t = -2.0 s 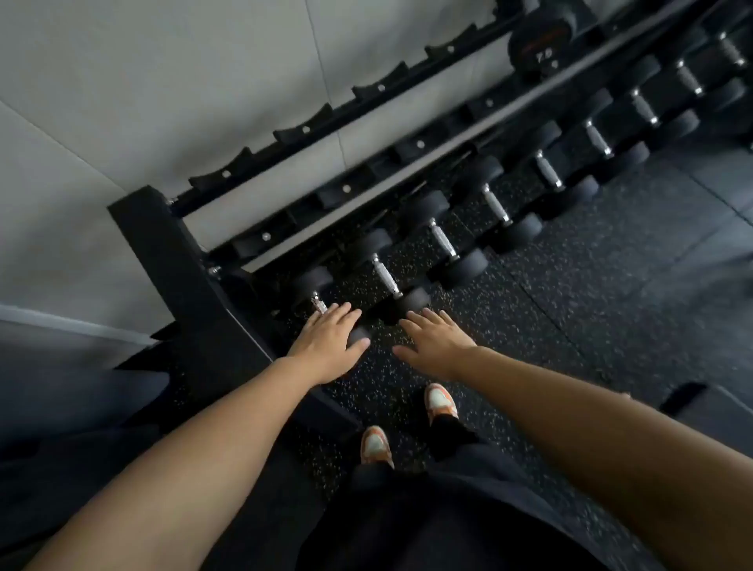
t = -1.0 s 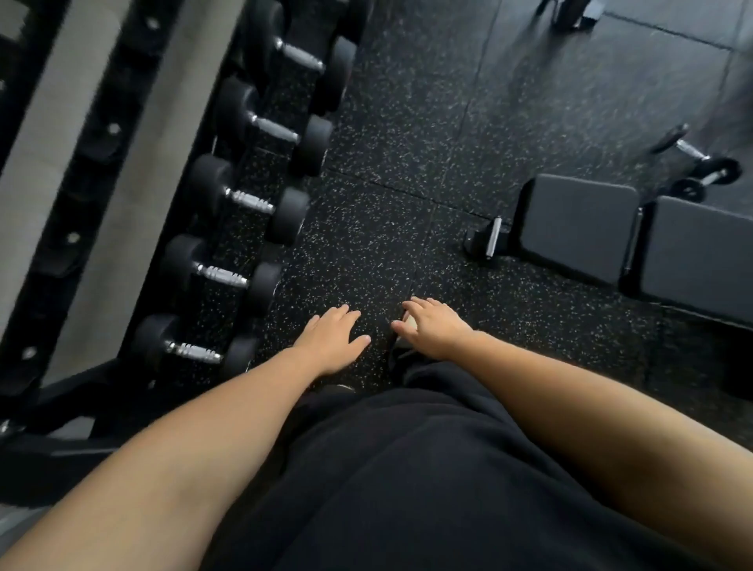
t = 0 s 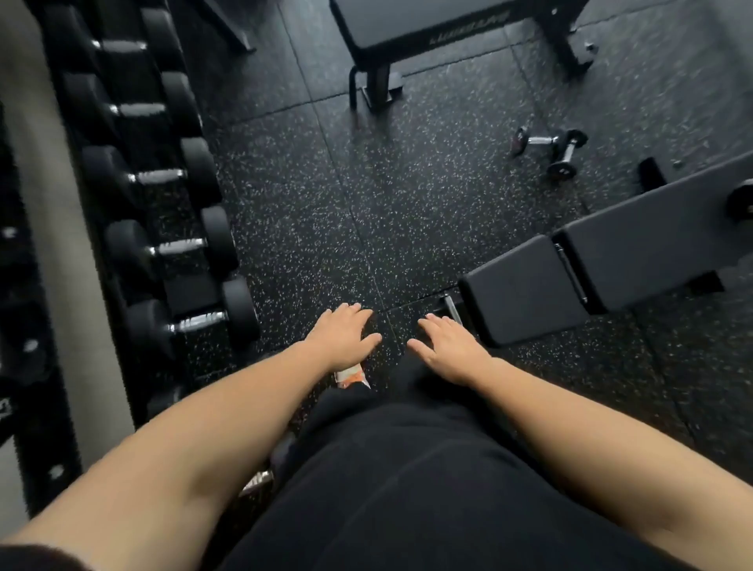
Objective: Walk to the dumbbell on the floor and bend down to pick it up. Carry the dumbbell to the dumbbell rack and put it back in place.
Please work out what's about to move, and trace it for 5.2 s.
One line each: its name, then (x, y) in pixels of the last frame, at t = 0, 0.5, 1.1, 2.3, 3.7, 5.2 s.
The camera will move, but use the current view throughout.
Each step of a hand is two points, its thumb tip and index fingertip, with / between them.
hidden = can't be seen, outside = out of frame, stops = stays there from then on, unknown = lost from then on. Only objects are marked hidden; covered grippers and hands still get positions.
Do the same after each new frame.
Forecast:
small black 2.5 dumbbell: (541, 141) (541, 141) (541, 141) (541, 141) (536, 149) (646, 46)
small black 2.5 dumbbell: (568, 153) (568, 153) (568, 153) (568, 153) (566, 157) (659, 96)
left hand: (378, 333)/(367, 308) (395, 213)/(387, 198) (468, 73)/(462, 71) (609, 20)/(603, 24) (552, 141)/(548, 143) (688, 35)/(671, 43)
right hand: (411, 341)/(424, 319) (430, 221)/(442, 217) (494, 97)/(505, 110) (630, 31)/(626, 58) (571, 146)/(565, 158) (695, 81)/(661, 99)

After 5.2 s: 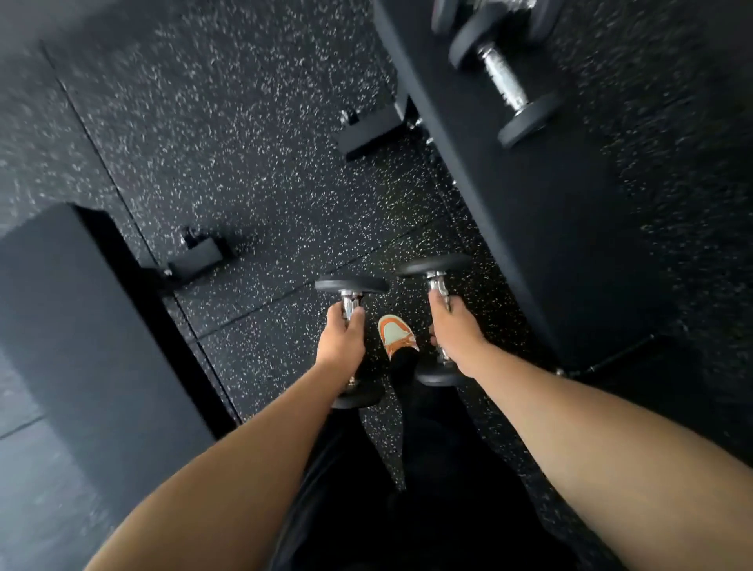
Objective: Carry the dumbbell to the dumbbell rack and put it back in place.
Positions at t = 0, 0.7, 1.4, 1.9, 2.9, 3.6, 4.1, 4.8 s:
small black 2.5 dumbbell: (352, 339) (439, 412) outside outside outside outside outside outside
small black 2.5 dumbbell: (440, 320) (543, 510) outside outside outside outside outside outside
left hand: (359, 307)/(342, 301) (478, 394)/(461, 372) outside outside outside outside outside outside
right hand: (432, 288)/(432, 307) (569, 472)/(533, 467) outside outside outside outside outside outside

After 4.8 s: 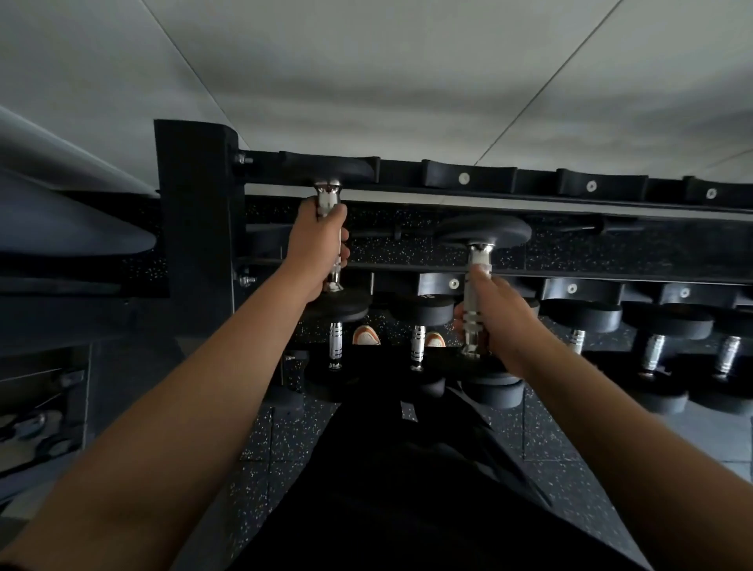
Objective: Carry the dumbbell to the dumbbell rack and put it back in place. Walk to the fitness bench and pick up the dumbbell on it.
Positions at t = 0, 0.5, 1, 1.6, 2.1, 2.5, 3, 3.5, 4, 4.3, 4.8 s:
small black 2.5 dumbbell: (331, 238) (333, 230) (324, 232) (326, 231) (327, 224) (318, 226) (318, 226) hidden hidden hidden hidden
small black 2.5 dumbbell: (476, 303) (485, 290) (472, 235) (469, 238) (472, 238) (480, 247) (480, 247) hidden hidden hidden hidden
left hand: (340, 205)/(339, 205) (346, 197)/(343, 194) (340, 200)/(333, 206) (342, 201)/(334, 205) (359, 220)/(322, 205) (447, 322)/(427, 278) (513, 536)/(521, 486) outside outside outside outside
right hand: (476, 266)/(461, 287) (484, 255)/(471, 275) (474, 208)/(465, 223) (470, 210)/(464, 223) (471, 226)/(470, 233) (495, 352)/(515, 321) outside/(545, 569) outside outside outside outside

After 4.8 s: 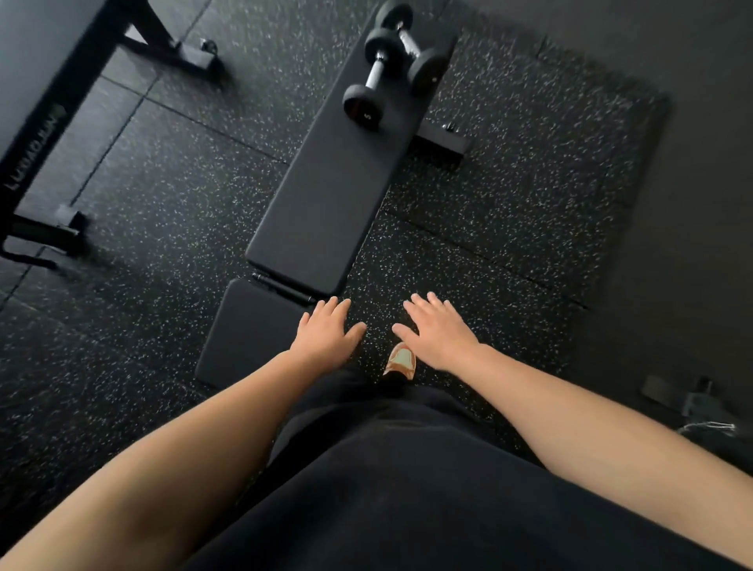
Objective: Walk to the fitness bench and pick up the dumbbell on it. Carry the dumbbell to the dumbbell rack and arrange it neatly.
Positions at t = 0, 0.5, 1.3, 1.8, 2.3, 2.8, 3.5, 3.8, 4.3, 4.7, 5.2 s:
medium black 5 dumbbell: (375, 74) (375, 74) (375, 74) (375, 74) (378, 75) (378, 95) (358, 112) (359, 150) (369, 288) (358, 415) outside
medium black 5 dumbbell: (409, 44) (409, 44) (409, 44) (409, 44) (408, 50) (410, 48) (400, 62) (378, 74) (353, 200) (304, 331) (204, 499)
left hand: (361, 322)/(345, 298) (378, 201)/(364, 189) (396, 57)/(378, 58) (391, 58)/(375, 60) (386, 66)/(379, 70) (378, 80)/(373, 95) (350, 91)/(346, 117) (344, 136)/(341, 149) (341, 290)/(342, 291) (326, 432)/(329, 427) outside
right hand: (397, 323)/(408, 298) (412, 202)/(422, 192) (422, 46)/(427, 47) (407, 38)/(414, 38) (401, 39)/(407, 43) (398, 39)/(402, 45) (381, 56)/(386, 64) (357, 72)/(361, 76) (331, 215)/(338, 212) (288, 362)/(296, 350) (183, 547)/(197, 529)

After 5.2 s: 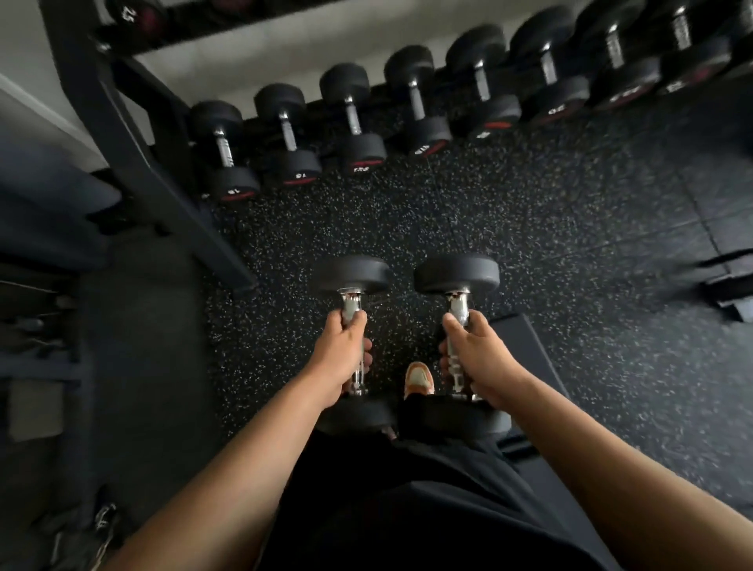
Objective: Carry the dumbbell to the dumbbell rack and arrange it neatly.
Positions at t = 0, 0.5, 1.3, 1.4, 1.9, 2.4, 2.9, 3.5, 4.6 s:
medium black 5 dumbbell: (354, 345) (303, 201) (308, 27) (309, 8) outside outside outside outside outside
medium black 5 dumbbell: (460, 347) (396, 198) (385, 8) outside outside outside outside outside outside
left hand: (361, 311)/(361, 313) (307, 169)/(311, 177) outside/(312, 10) outside outside outside outside outside outside
right hand: (446, 313)/(446, 323) (382, 167)/(384, 179) outside outside outside outside outside outside outside

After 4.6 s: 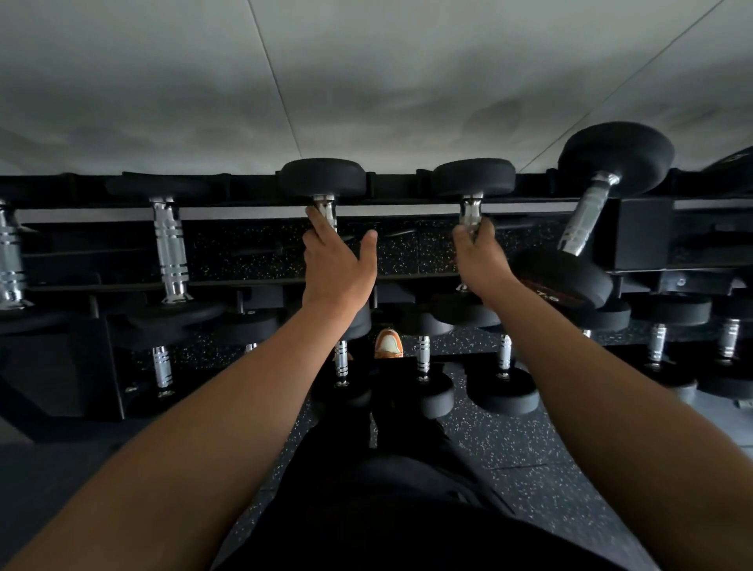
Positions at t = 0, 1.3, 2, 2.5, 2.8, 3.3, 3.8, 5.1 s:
large black 7.5 dumbbell: (587, 217) (583, 217) (575, 224) (603, 232) (604, 242) (606, 234) stops
large black 7.5 dumbbell: (734, 171) (734, 171) (734, 171) (734, 171) (734, 171) (734, 171) (734, 171) outside
left hand: (372, 231)/(310, 208) (516, 240)/(484, 211) (514, 239)/(484, 215) (518, 238)/(488, 211) (528, 241)/(490, 214) (532, 245)/(489, 218) (551, 260)/(510, 226) (679, 258)/(640, 225)
right hand: (460, 225)/(469, 221) (574, 199)/(579, 212) (568, 193)/(570, 207) (585, 209)/(590, 216) (586, 219)/(596, 223) (593, 227)/(605, 223) (653, 268)/(671, 242) outside/(752, 197)

